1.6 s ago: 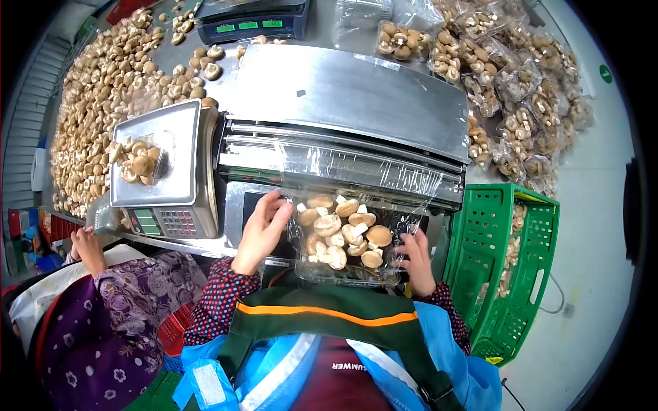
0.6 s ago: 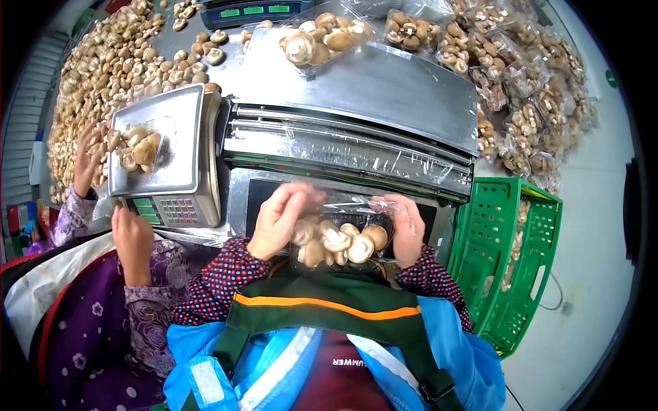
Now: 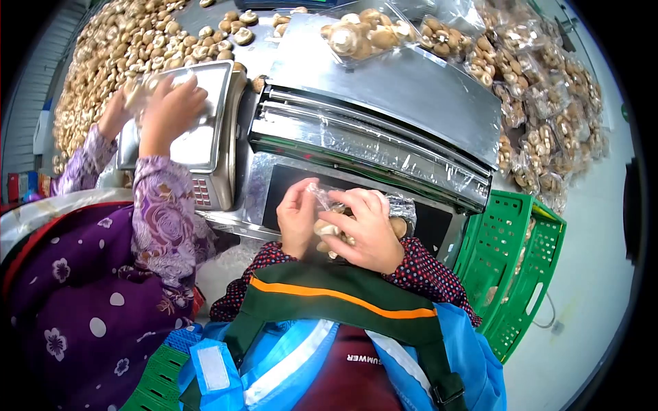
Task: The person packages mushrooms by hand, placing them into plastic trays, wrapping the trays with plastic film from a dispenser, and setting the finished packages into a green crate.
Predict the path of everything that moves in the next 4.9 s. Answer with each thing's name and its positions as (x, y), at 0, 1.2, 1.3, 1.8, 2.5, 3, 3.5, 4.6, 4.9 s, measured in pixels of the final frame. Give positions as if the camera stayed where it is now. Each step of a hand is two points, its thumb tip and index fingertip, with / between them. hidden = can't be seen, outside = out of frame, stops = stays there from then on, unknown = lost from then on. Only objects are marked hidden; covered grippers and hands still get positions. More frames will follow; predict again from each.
clear plastic tray of mushrooms: (355, 228) hidden hidden (372, 250) (380, 251) (380, 242) (362, 247) (373, 235) (311, 196)
sheet of clear plastic film: (355, 200) hidden hidden (386, 219) (389, 218) (400, 215) (439, 260) hidden hidden
left hand: (312, 188)/(315, 180) (341, 255)/(339, 241) (344, 260)/(342, 246) (282, 258)/(271, 250) (354, 260)/(363, 229) (345, 232)/(346, 221) (316, 235)/(318, 227) (316, 226)/(314, 203) (179, 196)/(175, 181)
right hand: (340, 235)/(335, 220) (360, 210)/(354, 199) (381, 206)/(378, 194) (404, 203)/(404, 201) (411, 201)/(412, 199) (421, 206)/(421, 205) (486, 261)/(488, 264) (390, 248)/(391, 227) (317, 188)/(314, 167)

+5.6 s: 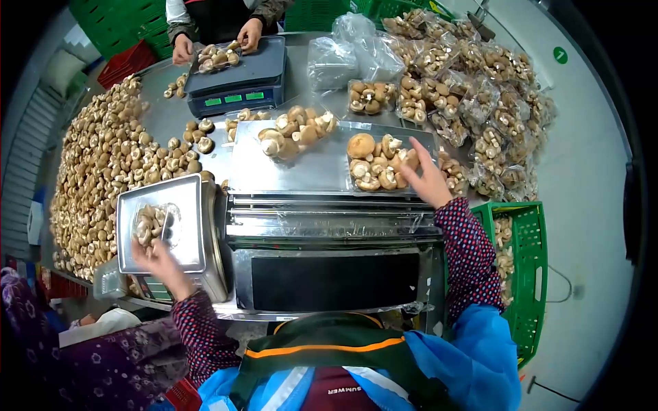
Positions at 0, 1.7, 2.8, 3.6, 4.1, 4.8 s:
clear plastic tray of mushrooms: (154, 224) (365, 160) stops
clear plastic tray of mushrooms: (382, 162) (372, 152) (363, 271) (358, 326) (459, 198) hidden
left hand: (160, 234)/(140, 234) (344, 98)/(346, 97) (306, 266)/(313, 272) (245, 186)/(253, 185) (377, 284)/(381, 279) (292, 225)/(284, 213)
right hand: (404, 167)/(414, 139) (404, 110)/(397, 107) (405, 257)/(393, 251) (377, 326)/(374, 323) (500, 196)/(482, 196) (428, 209)/(433, 205)

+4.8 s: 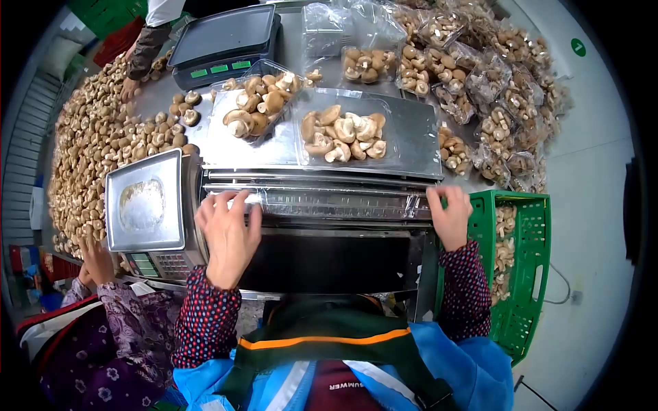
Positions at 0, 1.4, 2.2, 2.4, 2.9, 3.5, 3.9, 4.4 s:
clear plastic tray of mushrooms: (343, 134) (343, 134) (343, 134) (343, 134) (347, 143) (341, 260) (305, 260) (287, 292)
sheet of clear plastic film: (339, 202) (362, 133) (366, 86) (355, 115) (347, 135) (336, 253) (306, 259) (286, 291)
left hand: (260, 203)/(251, 190) (236, 89)/(242, 133) (279, 34)/(310, 48) (346, 91)/(342, 92) (330, 116)/(328, 112) (276, 261)/(291, 244) (236, 250)/(243, 255) (206, 286)/(213, 293)
right hand: (420, 191)/(426, 187) (431, 139)/(432, 130) (467, 82)/(462, 80) (381, 97)/(382, 94) (386, 125)/(378, 132) (395, 252)/(378, 253) (408, 269)/(403, 282) (380, 274)/(374, 288)

